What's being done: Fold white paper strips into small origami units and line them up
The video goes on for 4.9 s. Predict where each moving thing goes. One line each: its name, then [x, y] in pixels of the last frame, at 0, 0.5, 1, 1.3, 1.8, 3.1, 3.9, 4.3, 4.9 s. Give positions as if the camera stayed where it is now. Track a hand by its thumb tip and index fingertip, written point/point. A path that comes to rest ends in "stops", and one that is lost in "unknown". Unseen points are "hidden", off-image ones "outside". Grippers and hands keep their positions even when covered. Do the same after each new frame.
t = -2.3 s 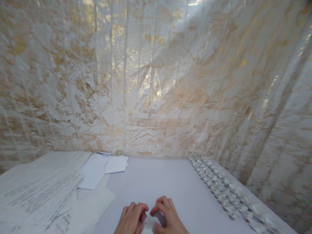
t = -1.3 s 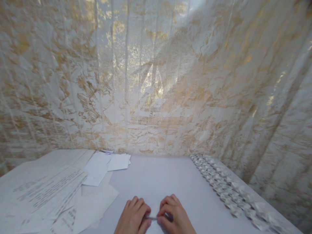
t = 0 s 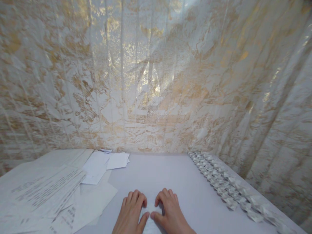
small white folded paper: [151, 209] [156, 212] [152, 213] [153, 212] [154, 201] [159, 206] [158, 206] [157, 210] [158, 208]
left hand: [146, 213]/[147, 210] [149, 217]/[153, 215] [150, 211]/[151, 215] [148, 208]/[151, 215] [158, 203]/[156, 202] [155, 203]/[158, 203] [161, 209]/[159, 210] [162, 207]/[157, 219] [154, 200]/[155, 210]
right hand: [156, 214]/[155, 207] [166, 215]/[155, 213] [156, 212]/[153, 216] [154, 216]/[150, 214] [154, 204]/[153, 199] [165, 206]/[152, 205] [157, 200]/[157, 207] [156, 202]/[157, 210] [154, 211]/[152, 202]

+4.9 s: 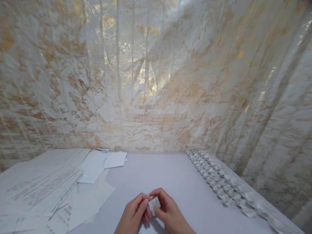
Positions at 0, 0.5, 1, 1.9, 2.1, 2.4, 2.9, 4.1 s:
left hand: [150, 198]/[152, 207] [151, 200]/[150, 202] [152, 202]/[150, 195] [151, 202]/[152, 206] [149, 200]/[151, 198] [151, 200]/[149, 211] [151, 201]/[148, 212] [149, 197]/[148, 202]
right hand: [150, 208]/[149, 199] [156, 206]/[156, 208] [154, 205]/[152, 203] [151, 206]/[150, 206] [152, 200]/[154, 209] [153, 201]/[154, 211] [155, 196]/[158, 206] [153, 203]/[151, 198]

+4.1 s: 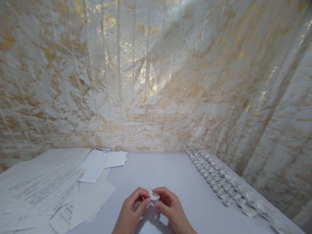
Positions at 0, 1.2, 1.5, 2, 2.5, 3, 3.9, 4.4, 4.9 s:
small white folded paper: [154, 198] [149, 202] [149, 200] [151, 206] [151, 203] [152, 201] [153, 206] [153, 204] [152, 202]
left hand: [150, 197]/[149, 201] [148, 197]/[144, 199] [148, 195]/[144, 201] [150, 196]/[149, 209] [151, 194]/[147, 210] [151, 196]/[152, 209] [154, 197]/[151, 210] [154, 198]/[152, 212] [154, 199]/[151, 207]
right hand: [154, 203]/[152, 198] [152, 201]/[153, 197] [150, 204]/[151, 205] [154, 212]/[149, 206] [153, 206]/[151, 207] [155, 200]/[156, 206] [154, 201]/[151, 197] [154, 200]/[153, 200] [152, 204]/[150, 200]

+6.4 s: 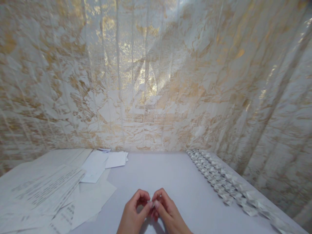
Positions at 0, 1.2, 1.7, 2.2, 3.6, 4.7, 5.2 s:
left hand: [153, 200]/[150, 203] [155, 211]/[155, 208] [153, 202]/[152, 204] [153, 201]/[150, 196] [154, 198]/[149, 213] [156, 200]/[152, 212] [156, 201]/[152, 212]
right hand: [155, 201]/[153, 202] [155, 199]/[157, 199] [153, 203]/[154, 202] [153, 204]/[154, 199] [152, 203]/[155, 209] [157, 198]/[153, 197] [153, 201]/[155, 195]

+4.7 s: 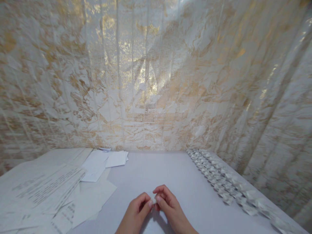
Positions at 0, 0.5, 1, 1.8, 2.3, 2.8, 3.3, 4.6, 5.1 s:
small white folded paper: [154, 201] [154, 204] [152, 202] [152, 196] [154, 200] [152, 201] [153, 199] [151, 205] [151, 204]
left hand: [156, 199]/[152, 211] [156, 200]/[152, 211] [152, 197]/[150, 199] [149, 193]/[146, 197] [154, 201]/[153, 202] [152, 198]/[153, 209] [151, 197]/[152, 199] [147, 208]/[151, 201] [145, 198]/[149, 201]
right hand: [157, 197]/[153, 196] [153, 200]/[155, 195] [155, 200]/[154, 202] [156, 194]/[157, 200] [150, 202]/[155, 210] [152, 202]/[156, 211] [156, 200]/[152, 198] [158, 210]/[150, 201] [158, 210]/[152, 204]

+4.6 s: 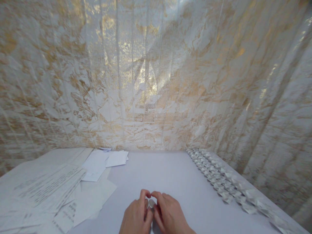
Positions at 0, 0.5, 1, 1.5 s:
left hand: [147, 206]/[151, 200] [145, 197]/[150, 200] [149, 198]/[149, 199] [148, 207]/[151, 201]

